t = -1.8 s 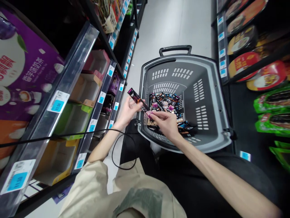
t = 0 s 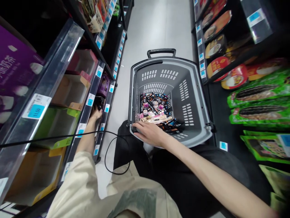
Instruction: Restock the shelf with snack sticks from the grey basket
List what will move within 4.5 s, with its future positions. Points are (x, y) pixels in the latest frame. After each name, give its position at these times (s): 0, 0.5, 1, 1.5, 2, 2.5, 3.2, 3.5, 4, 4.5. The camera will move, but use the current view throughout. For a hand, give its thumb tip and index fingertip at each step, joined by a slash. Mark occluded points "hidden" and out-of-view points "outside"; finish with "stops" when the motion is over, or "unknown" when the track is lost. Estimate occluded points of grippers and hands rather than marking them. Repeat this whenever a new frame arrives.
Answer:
black and orange stick packet: hidden hidden hidden hidden hidden hidden (153, 109) (148, 99) (159, 93) (142, 78)
black and orange stick packet: hidden hidden hidden hidden hidden hidden (154, 109) (150, 97) (165, 85) (148, 74)
black and orange stick packet: hidden hidden hidden hidden hidden hidden (155, 110) (153, 98) (173, 77) (168, 81)
left hand: (102, 109)/(97, 106) (141, 122)/(145, 120) (144, 119)/(147, 118) (144, 119)/(146, 118) (144, 118)/(147, 118) (144, 118)/(146, 117) (143, 116)/(145, 116) (133, 98)/(133, 93) (157, 99)/(155, 91) (149, 92)/(146, 90)
right hand: (133, 135)/(132, 127) (171, 111)/(166, 108) (165, 129)/(166, 126) (168, 128)/(167, 124) (164, 123)/(159, 119) (158, 130)/(156, 123) (158, 122)/(158, 118) (166, 100)/(157, 98) (177, 85)/(165, 76) (164, 86)/(168, 90)

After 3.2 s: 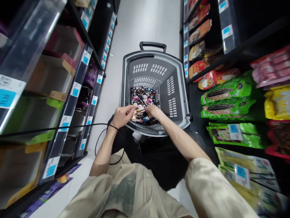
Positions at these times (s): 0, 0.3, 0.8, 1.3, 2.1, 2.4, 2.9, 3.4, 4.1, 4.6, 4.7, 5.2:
black and orange stick packet: (143, 103) (140, 93) (152, 88) (137, 71) (138, 79) (138, 79) (137, 77) (143, 80) (99, 103) (105, 114) (109, 114) (109, 122)
black and orange stick packet: (144, 103) (142, 91) (158, 81) (143, 68) (146, 76) (145, 77) (147, 76) (153, 79) (158, 90) (150, 93) (152, 91) (148, 94)
black and orange stick packet: (145, 105) (145, 93) (166, 73) (160, 77) (163, 85) (161, 81) (165, 87) (159, 98) (165, 105) (159, 107) (160, 105) (158, 109)
left hand: (135, 109)/(137, 109) (126, 91)/(126, 86) (151, 93)/(147, 85) (143, 86)/(140, 83) (151, 94)/(142, 90) (151, 91)/(144, 90) (150, 91)/(145, 89) (154, 97)/(147, 93) (103, 113)/(96, 106) (105, 125)/(104, 118) (108, 126)/(107, 119) (108, 131)/(105, 125)
right hand: (147, 115)/(147, 112) (157, 95)/(148, 93) (169, 81)/(159, 71) (156, 82)/(159, 86) (170, 75)/(163, 79) (158, 80)/(159, 79) (168, 71)/(168, 77) (148, 87)/(151, 87) (152, 94)/(157, 93) (144, 98)/(151, 94) (145, 98)/(152, 94) (144, 100)/(149, 93)

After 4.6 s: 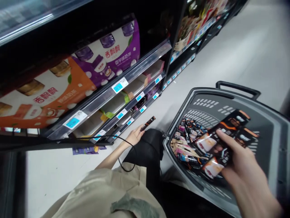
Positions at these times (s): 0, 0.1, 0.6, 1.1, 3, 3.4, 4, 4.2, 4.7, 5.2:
black and orange stick packet: (148, 124) (151, 125) (145, 132) hidden (126, 115) (128, 114) hidden hidden hidden hidden
black and orange stick packet: (221, 131) (225, 131) (217, 131) (214, 131) (222, 131) (224, 130) (187, 130) (179, 133) (129, 114) hidden
black and orange stick packet: (229, 154) (231, 153) (225, 155) (221, 153) (226, 153) (228, 153) (196, 145) (188, 147) (183, 148) (183, 150)
left hand: (143, 132)/(145, 125) (145, 134)/(146, 128) (140, 138)/(141, 132) unknown
right hand: (212, 133)/(218, 133) (212, 133)/(220, 134) (209, 134)/(217, 132) (207, 134)/(219, 132) (213, 134)/(220, 133) (212, 134)/(222, 135) (177, 134)/(183, 140) (173, 135)/(176, 137) (167, 138)/(171, 141) (168, 138)/(172, 142)

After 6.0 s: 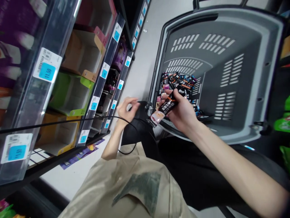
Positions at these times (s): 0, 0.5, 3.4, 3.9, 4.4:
black and orange stick packet: (167, 106) (177, 95) (105, 101) stops
left hand: (139, 106)/(138, 101) (164, 111)/(167, 103) (109, 105)/(105, 101) stops
right hand: (177, 80)/(166, 92) (183, 76)/(171, 86) (150, 115)/(146, 102) (150, 116)/(146, 102) (151, 120)/(147, 103)

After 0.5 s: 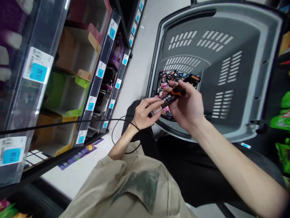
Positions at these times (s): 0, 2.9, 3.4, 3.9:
black and orange stick packet: (174, 95) (103, 100) stops
left hand: (161, 111)/(164, 103) (107, 105)/(103, 100) stops
right hand: (180, 76)/(168, 85) (148, 115)/(144, 102) (147, 116)/(143, 102) (149, 120)/(144, 103)

